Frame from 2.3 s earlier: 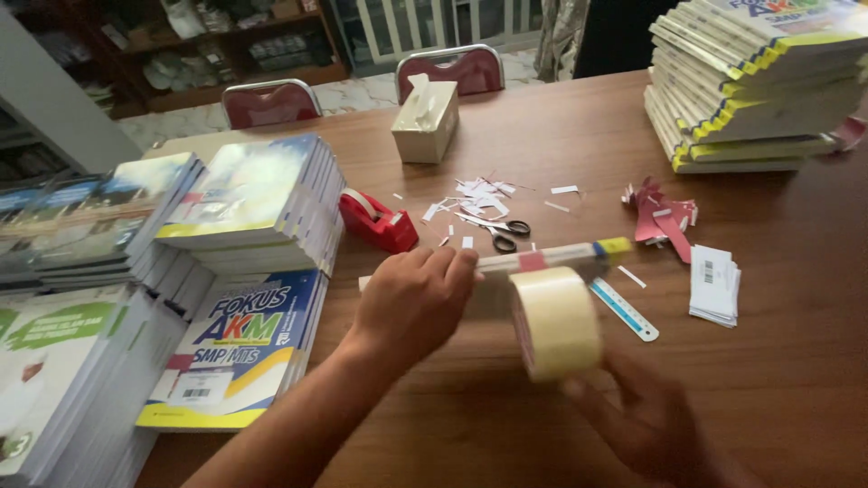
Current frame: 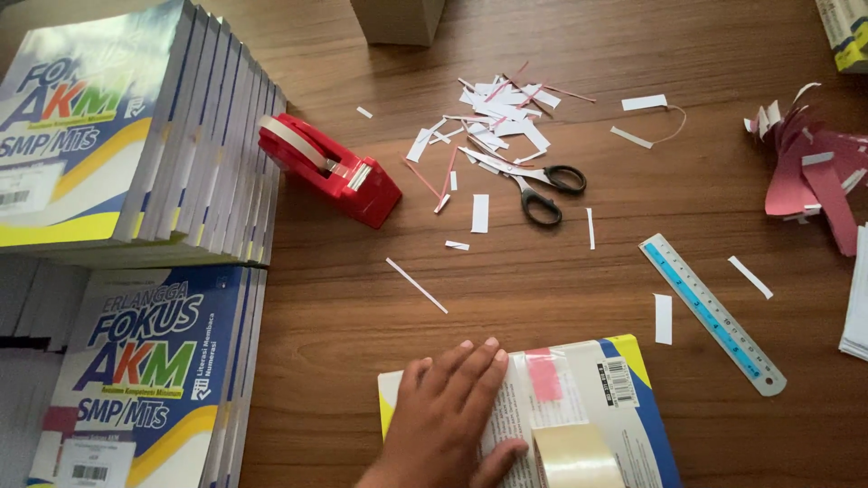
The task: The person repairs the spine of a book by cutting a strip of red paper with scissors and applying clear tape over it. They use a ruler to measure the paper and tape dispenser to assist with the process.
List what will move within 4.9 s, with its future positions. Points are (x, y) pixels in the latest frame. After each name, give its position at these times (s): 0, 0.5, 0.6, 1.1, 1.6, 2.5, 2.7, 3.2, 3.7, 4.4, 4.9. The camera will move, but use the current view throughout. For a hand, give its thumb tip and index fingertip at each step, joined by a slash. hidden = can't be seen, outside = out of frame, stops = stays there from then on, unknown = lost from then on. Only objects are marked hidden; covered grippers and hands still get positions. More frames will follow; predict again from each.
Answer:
Fokus AKM book with red spine strip: (529, 427) (542, 425) (541, 425) (507, 422) (528, 470) (584, 404) (578, 380) (573, 371) stops
roll of wide clear tape: hidden hidden hidden (540, 387) (489, 404) (547, 382) (540, 364) (533, 371) stops
black-handled scissors: (526, 180) (526, 180) (526, 180) (526, 180) (526, 180) (526, 180) (526, 180) (526, 180) (520, 178) (623, 199) (601, 226)
blue and silver ruler: (712, 314) (712, 314) (712, 314) (712, 314) (712, 314) (716, 293) (711, 264) (698, 249) stops
left hand: (528, 442)/(503, 354) (523, 462)/(558, 361) (528, 458)/(559, 376) (504, 412)/(494, 329) outside/(412, 435) (409, 354)/(414, 301) (443, 286)/(434, 248) (500, 281)/(505, 256) (497, 277)/(499, 251) (514, 239)/(482, 159) (546, 190)/(543, 160)

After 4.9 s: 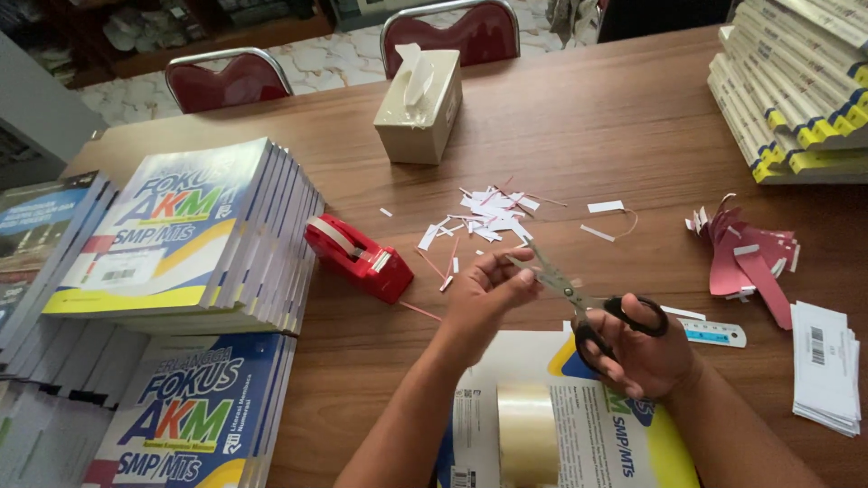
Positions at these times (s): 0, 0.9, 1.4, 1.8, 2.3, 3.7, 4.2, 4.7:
roll of wide clear tape: (528, 434) (528, 434) (525, 413) (526, 408) (525, 411) (524, 409) (521, 408) (514, 401)
black-handled scissors: (580, 302) (642, 324) outside outside outside outside outside (600, 485)
left hand: (528, 272)/(525, 250) outside/(520, 366) (540, 447)/(517, 367) (534, 433)/(514, 362) (535, 445)/(515, 362) (538, 451)/(513, 361) (534, 452)/(511, 360) (528, 438)/(507, 354)
right hand: (636, 296)/(592, 328) (662, 377)/(630, 347) outside outside outside outside outside outside

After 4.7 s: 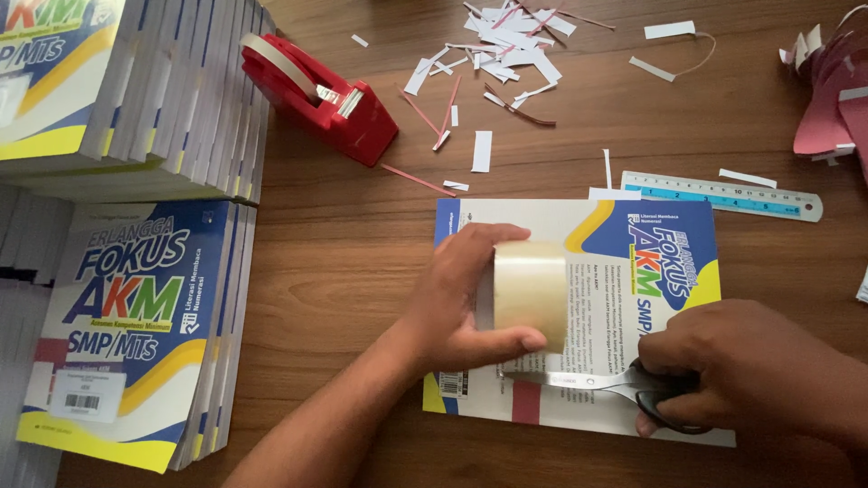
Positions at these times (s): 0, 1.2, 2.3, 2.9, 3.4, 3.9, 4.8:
roll of wide clear tape: (530, 297) (558, 274) (666, 103) stops
black-handled scissors: (613, 382) (739, 167) (754, 156) (761, 153) stops
left hand: (546, 345)/(529, 241) (568, 314)/(544, 205) (593, 262)/(611, 219) (513, 292)/(508, 234) (528, 388)/(505, 250) (521, 320)/(507, 255) (504, 307)/(504, 257)
right hand: (655, 424)/(685, 390) (749, 219)/(799, 148) (767, 202)/(800, 162) (553, 408)/(552, 325) (537, 331)/(545, 299) (548, 363)/(555, 321) (541, 336)/(567, 332)

